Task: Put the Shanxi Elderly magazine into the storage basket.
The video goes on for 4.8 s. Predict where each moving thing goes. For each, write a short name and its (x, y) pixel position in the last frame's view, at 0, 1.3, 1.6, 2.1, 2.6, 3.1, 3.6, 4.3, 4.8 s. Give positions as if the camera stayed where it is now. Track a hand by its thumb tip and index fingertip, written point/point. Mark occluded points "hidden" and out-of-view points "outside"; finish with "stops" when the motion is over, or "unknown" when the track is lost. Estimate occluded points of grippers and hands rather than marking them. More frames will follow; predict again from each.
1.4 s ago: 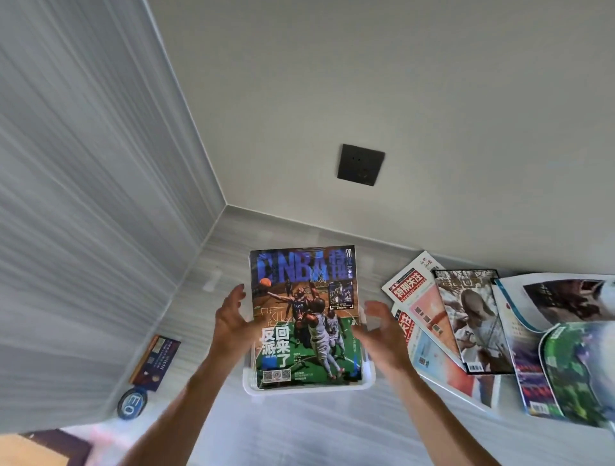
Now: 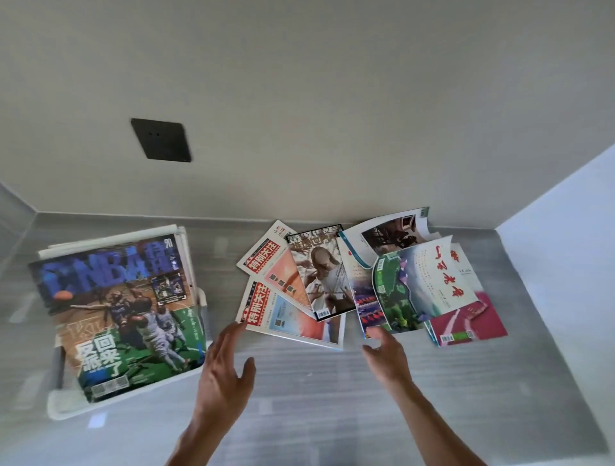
Shanxi Elderly magazine with green landscape cover: (408, 286) (294, 355) (230, 304) (143, 308) (131, 314) stops
Shanxi Elderly magazine with pink cover: (467, 304) (467, 304) (467, 304) (467, 304) (467, 304) (467, 304) (453, 309) (266, 347) (115, 295)
left hand: (250, 364)/(245, 330) (275, 358)/(293, 331) (163, 358)/(167, 319) (29, 351)/(33, 342) (165, 353)/(168, 322) (353, 367)/(350, 328) (363, 372)/(365, 348) (247, 374)/(256, 342) (3, 340)/outside
right hand: (362, 348)/(365, 332) (334, 400)/(333, 348) (289, 347)/(283, 311) (174, 314)/(161, 313) (286, 365)/(286, 353) (436, 343)/(443, 328) (432, 337)/(434, 331) (302, 360)/(311, 322) (181, 295)/(164, 300)

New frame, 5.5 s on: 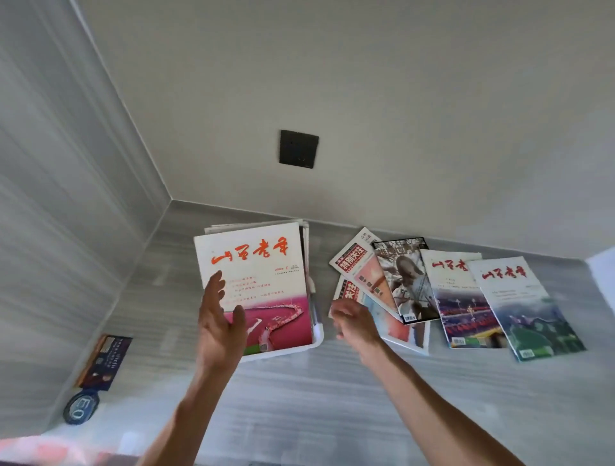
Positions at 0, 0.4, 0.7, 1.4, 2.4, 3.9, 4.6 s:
Shanxi Elderly magazine with green landscape cover: (524, 306) (524, 306) (524, 306) (525, 307) (336, 298) (291, 288) (291, 288)
Shanxi Elderly magazine with purple night-scene cover: (462, 299) (462, 299) (462, 299) (462, 299) (462, 299) (476, 298) (443, 312)
left hand: (245, 307)/(228, 273) (403, 323)/(384, 283) (461, 340)/(452, 300) (464, 362)/(484, 349) (299, 327)/(306, 300) (397, 350)/(396, 323) (451, 318)/(424, 315)
right hand: (340, 315)/(334, 307) (444, 350)/(438, 344) (515, 353)/(510, 338) (543, 342)/(540, 342) (376, 313)/(372, 304) (450, 340)/(466, 325) (450, 368)/(443, 359)

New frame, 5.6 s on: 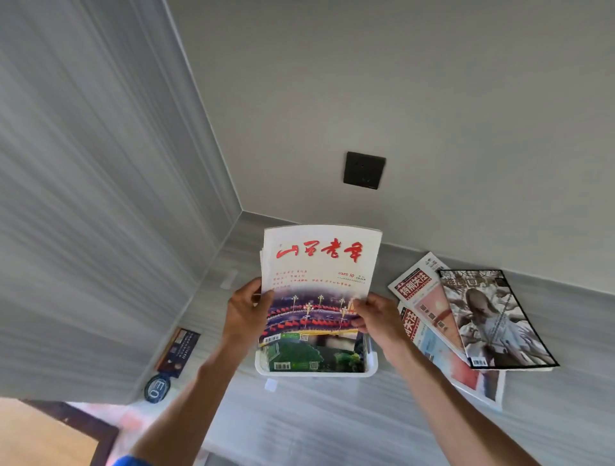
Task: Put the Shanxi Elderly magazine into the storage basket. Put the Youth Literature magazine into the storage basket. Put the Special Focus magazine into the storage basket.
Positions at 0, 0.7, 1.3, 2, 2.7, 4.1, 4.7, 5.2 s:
Shanxi Elderly magazine with purple night-scene cover: (316, 284) (313, 303) stops
Youth Literature magazine with black-bordered cover: (492, 318) (492, 318) (476, 382) (456, 436) (314, 305) (288, 303) stops
Special Focus magazine with orange field cover: (428, 299) (428, 299) (428, 299) (428, 299) (428, 299) (428, 299) (451, 353) (433, 349)
left hand: (273, 291)/(279, 281) (329, 330)/(325, 304) (434, 394)/(444, 387) (428, 419)/(444, 413) (274, 310)/(282, 303) (434, 438)/(430, 420) (432, 429)/(430, 415) (397, 369)/(393, 341)
right hand: (356, 303)/(351, 298) (438, 346)/(435, 332) outside/(460, 433) outside/(507, 459) (353, 308)/(347, 307) outside/(460, 435) (494, 389)/(499, 390) (472, 401)/(481, 416)

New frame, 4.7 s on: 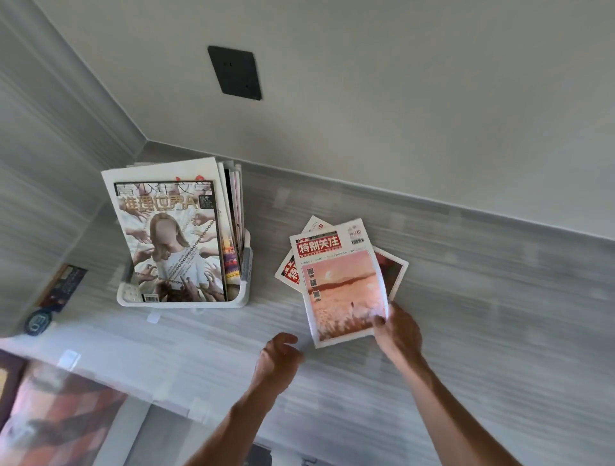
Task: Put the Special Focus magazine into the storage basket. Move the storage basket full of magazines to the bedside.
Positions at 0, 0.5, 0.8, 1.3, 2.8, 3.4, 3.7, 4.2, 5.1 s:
Special Focus magazine with orange field cover: (340, 282) (279, 273) (176, 216) (153, 237) (134, 270) (134, 270) hidden hidden hidden
Special Focus magazine with blue and red cover: (387, 271) (387, 271) (387, 271) (387, 271) (324, 316) (196, 225) (198, 242) (189, 255) (206, 303)
white plastic storage basket: (183, 302) (183, 302) (183, 302) (183, 302) (183, 302) (183, 302) (183, 302) (183, 315) (189, 363)
left hand: (297, 352)/(301, 340) (238, 294)/(240, 266) (134, 238)/(137, 221) (119, 256)/(111, 246) (264, 342)/(270, 293) (93, 245)/(83, 220) (112, 250)/(112, 240) (119, 302)/(134, 269) (173, 297)/(177, 268)
right hand: (374, 314)/(382, 316) (315, 324)/(321, 337) (226, 232)/(217, 219) (223, 254)/(222, 245) (331, 392)/(345, 385) (194, 250)/(194, 244) (188, 274)/(201, 258) (208, 318)/(222, 319) (225, 293)/(255, 261)

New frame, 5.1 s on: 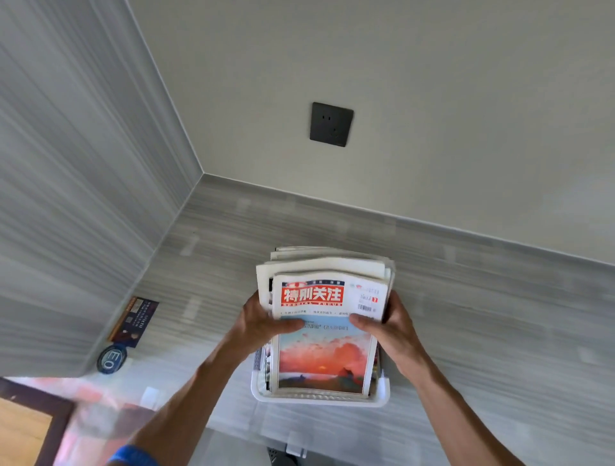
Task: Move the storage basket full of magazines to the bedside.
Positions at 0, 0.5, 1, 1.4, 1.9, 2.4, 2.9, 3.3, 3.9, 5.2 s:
Special Focus magazine with blue and red cover: (325, 334) (332, 344) (329, 362) (335, 350) (273, 335) (136, 299) (112, 283) (111, 289) (95, 289) (74, 309)
white plastic storage basket: (320, 394) (320, 383) (320, 388) (320, 386) (272, 386) (149, 337) (142, 316) (135, 318) (131, 319) (104, 341)
left hand: (304, 329)/(298, 301) (305, 356)/(284, 312) (296, 372)/(293, 342) (296, 365)/(287, 326) (233, 373)/(203, 337) (94, 346)/(51, 334) (88, 336)/(43, 338) (78, 340)/(21, 341) (74, 333)/(28, 340) (50, 366)/(53, 344)
right hand: (350, 324)/(366, 293) (355, 363)/(358, 326) (356, 371)/(358, 348) (353, 366)/(355, 334) (288, 355)/(279, 320) (157, 290)/(139, 275) (138, 265)/(116, 263) (127, 267)/(101, 254) (117, 266)/(81, 244) (72, 274)/(41, 213)

